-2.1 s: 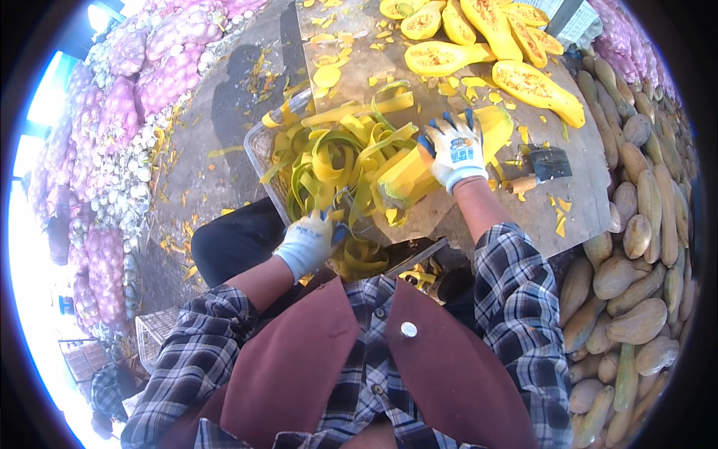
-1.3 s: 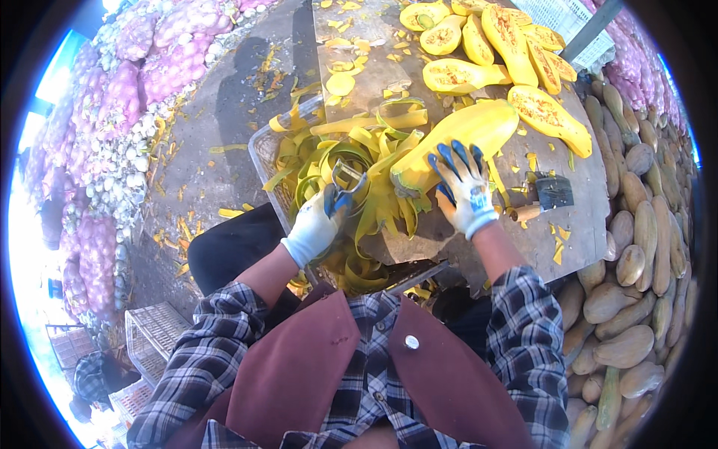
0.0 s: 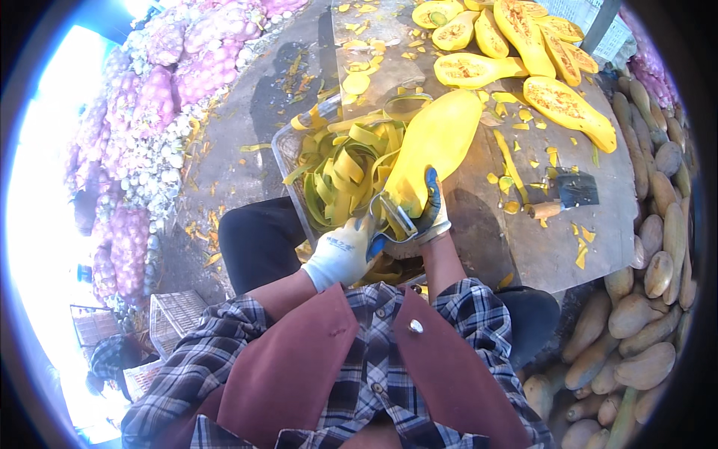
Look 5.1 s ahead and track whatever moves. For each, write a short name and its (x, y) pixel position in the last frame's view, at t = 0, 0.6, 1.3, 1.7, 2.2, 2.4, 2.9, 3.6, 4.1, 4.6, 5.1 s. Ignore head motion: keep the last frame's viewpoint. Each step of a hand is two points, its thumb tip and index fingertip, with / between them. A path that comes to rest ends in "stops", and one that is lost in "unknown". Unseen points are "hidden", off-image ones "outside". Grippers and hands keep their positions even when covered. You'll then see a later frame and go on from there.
peeled yellow squash: (435, 146) (438, 147) (447, 145) (445, 145) (440, 141) (451, 149) (459, 146) (470, 180) (450, 215) (440, 212) (439, 212)
metal Y-shaped peeler: (392, 219) (388, 207) (379, 243) (377, 243) (384, 225) (362, 214) (419, 241) (342, 165) (396, 214) (372, 206) (375, 207)
left hand: (379, 248)/(367, 218) (377, 241)/(365, 208) (367, 264)/(362, 233) (366, 265)/(365, 235) (368, 259)/(358, 226) (352, 249)/(346, 221) (397, 254)/(414, 224) (337, 185)/(334, 168) (376, 225)/(380, 205) (353, 227)/(355, 205) (349, 229)/(357, 207)
right hand: (433, 167)/(410, 159) (438, 167)/(416, 155) (464, 166)/(428, 146) (462, 165)/(426, 144) (435, 157)/(415, 149) (452, 171)/(432, 160) (456, 204)/(500, 162) (503, 239)/(520, 188) (489, 193)/(495, 180) stops

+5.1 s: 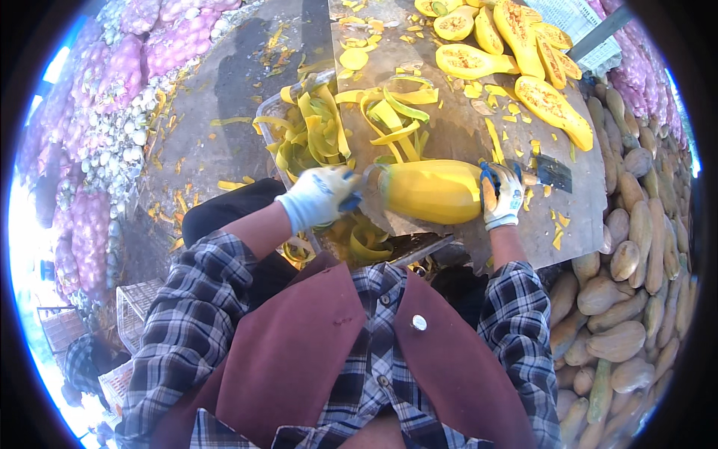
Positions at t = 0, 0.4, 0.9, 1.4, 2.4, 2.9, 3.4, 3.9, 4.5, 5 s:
peeled yellow squash: (432, 191) (430, 190) (423, 184) (426, 182) (411, 184) (426, 168) (438, 147) (444, 153) stops
metal Y-shaped peeler: (370, 183) (362, 175) (359, 172) (362, 175) (349, 168) (356, 125) (384, 103) (388, 133) (352, 135) (369, 134)
left hand: (343, 205)/(351, 182) (341, 196)/(343, 175) (342, 188)/(348, 169) (344, 194)/(351, 172) (353, 193)/(354, 186) (362, 148)/(365, 139) (388, 113)/(388, 124) (370, 151)/(364, 138) (342, 153)/(337, 139) (352, 154)/(348, 137)
right hand: (483, 176)/(487, 165) (482, 178)/(488, 166) (472, 174)/(478, 163) (419, 187)/(434, 152) (447, 211)/(459, 158) (471, 211)/(479, 162) (479, 185)/(491, 139) (486, 176)/(493, 135) stops

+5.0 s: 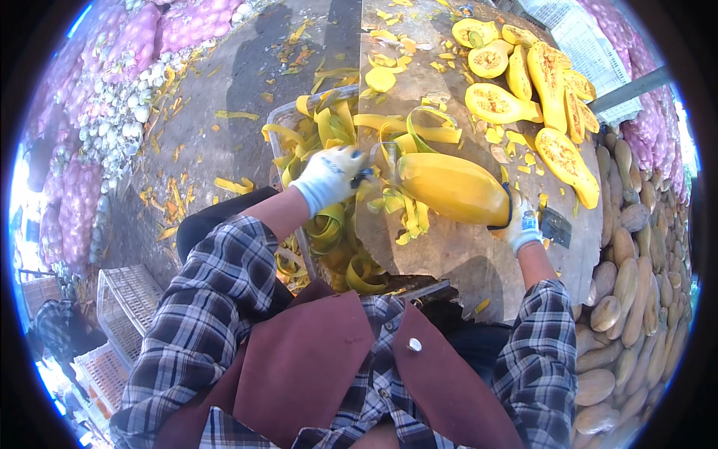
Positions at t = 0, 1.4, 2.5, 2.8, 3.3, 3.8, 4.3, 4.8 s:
peeled yellow squash: (454, 189) (461, 178) (454, 188) (450, 196) (449, 235) (415, 191) (445, 224) (432, 227)
metal Y-shaped peeler: (384, 164) (412, 150) (375, 131) (365, 130) (546, 245) (533, 274) stops
cleaver with wooden handle: (554, 227) (554, 227) (554, 227) (554, 227) (554, 227) (553, 222) (462, 183) (383, 211)
left hand: (364, 183)/(363, 165) (377, 151)/(383, 140) (360, 149)/(356, 137) (359, 147)/(350, 132) (526, 237)/(529, 222) (529, 234)/(533, 222) (460, 215)/(472, 177) (333, 273)/(335, 238)
right hand: (492, 227)/(509, 186) (491, 225)/(506, 183) (489, 225)/(510, 188) (484, 236)/(511, 202) (453, 258)/(481, 222) (449, 242)/(458, 222) (458, 265)/(489, 224) (456, 275)/(488, 239)

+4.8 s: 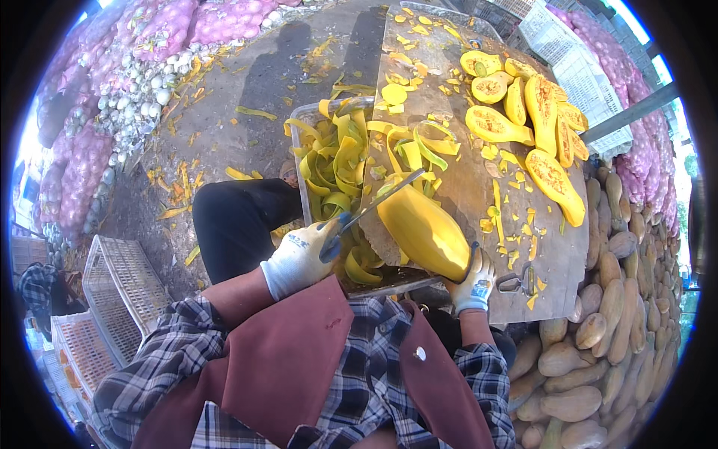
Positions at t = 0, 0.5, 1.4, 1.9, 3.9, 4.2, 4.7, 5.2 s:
peeled yellow squash: (425, 229) (424, 234) (418, 241) (423, 241) (462, 201) (478, 190) (475, 218) (479, 227)
cleaver with wooden handle: (387, 195) (375, 216) (389, 190) (386, 202) (398, 161) (418, 152) (474, 172) (480, 185)
left hand: (335, 250)/(341, 217) (321, 266)/(330, 236) (355, 235)/(357, 211) (321, 237)/(335, 211) (375, 201)/(376, 182) (394, 198)/(393, 172) (433, 208)/(445, 187) (443, 219)/(448, 195)
right hand: (445, 277)/(477, 243) (445, 278)/(476, 245) (447, 284)/(472, 247) (445, 283)/(473, 248) (470, 253)/(499, 222) (472, 244)/(498, 222) (456, 261)/(474, 244) (464, 266)/(464, 251)

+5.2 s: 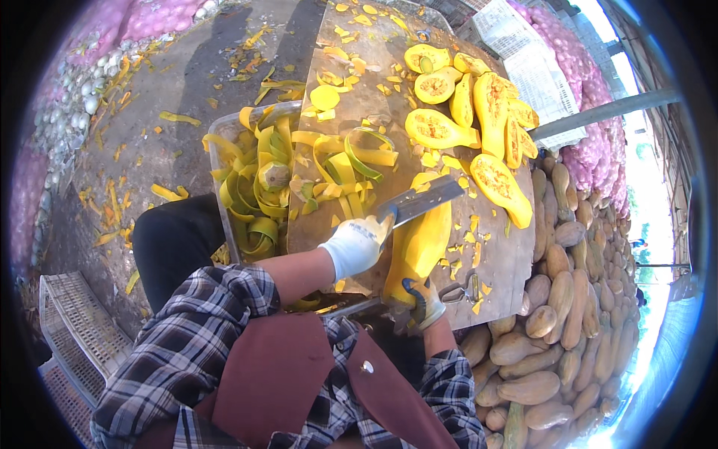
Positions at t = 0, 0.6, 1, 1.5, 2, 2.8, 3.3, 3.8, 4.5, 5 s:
peeled yellow squash: (420, 241) (416, 259) (421, 267) (426, 272) (418, 263) (427, 266) (415, 270) (407, 262) (411, 257) (412, 253)
cleaver with wooden handle: (421, 201) (441, 220) (456, 215) (447, 224) (411, 228) (369, 216) (388, 244) (380, 236) (393, 213) (397, 213)
left hand: (379, 240)/(385, 212) (395, 250)/(406, 225) (416, 235)/(426, 214) (402, 250)/(410, 225) (371, 258)/(376, 228) (330, 270)/(333, 233) (348, 297)/(348, 262) (346, 287)/(347, 257) (355, 256)/(352, 246) (364, 248)/(354, 245)
right hand: (405, 284)/(404, 265) (407, 297)/(391, 281) (414, 305)/(394, 285) (425, 312)/(399, 292) (405, 287)/(375, 271) (373, 255)/(402, 212) (399, 288)/(439, 248) (443, 277)/(466, 274) (447, 271)/(461, 268) (447, 265)/(458, 263)

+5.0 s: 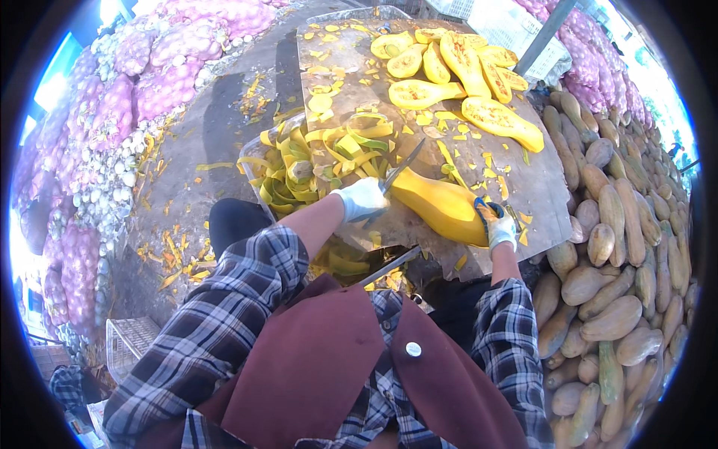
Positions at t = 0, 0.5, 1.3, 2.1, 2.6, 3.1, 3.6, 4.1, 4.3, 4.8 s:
peeled yellow squash: (441, 207) (433, 207) (434, 204) (440, 208) (412, 188) (395, 188) (405, 212) (404, 210) (401, 209) (408, 201)
cleaver with wooden handle: (404, 165) (393, 165) (401, 166) (337, 158) (344, 151) (347, 162) (352, 179) (344, 178) (342, 177) (355, 153)
bunch of squash peel strips: (357, 147) (357, 147) (357, 147) (316, 153) (284, 165) stops
left hand: (387, 203)/(379, 205) (380, 212)/(377, 201) (381, 206)/(375, 200) (341, 196)/(340, 192) (338, 201)/(334, 185) (329, 215)/(324, 188) (322, 222)/(328, 198) (305, 216)/(316, 189) (306, 208)/(317, 188) (336, 205)/(331, 178)
right hand: (475, 205)/(488, 203) (475, 212)/(487, 208) (473, 206)/(491, 207) (458, 239)/(488, 209) (424, 232)/(458, 188) (374, 204)/(398, 163) (369, 215)/(383, 180) (365, 219)/(380, 177) (366, 220)/(378, 177) (388, 190)/(415, 167)

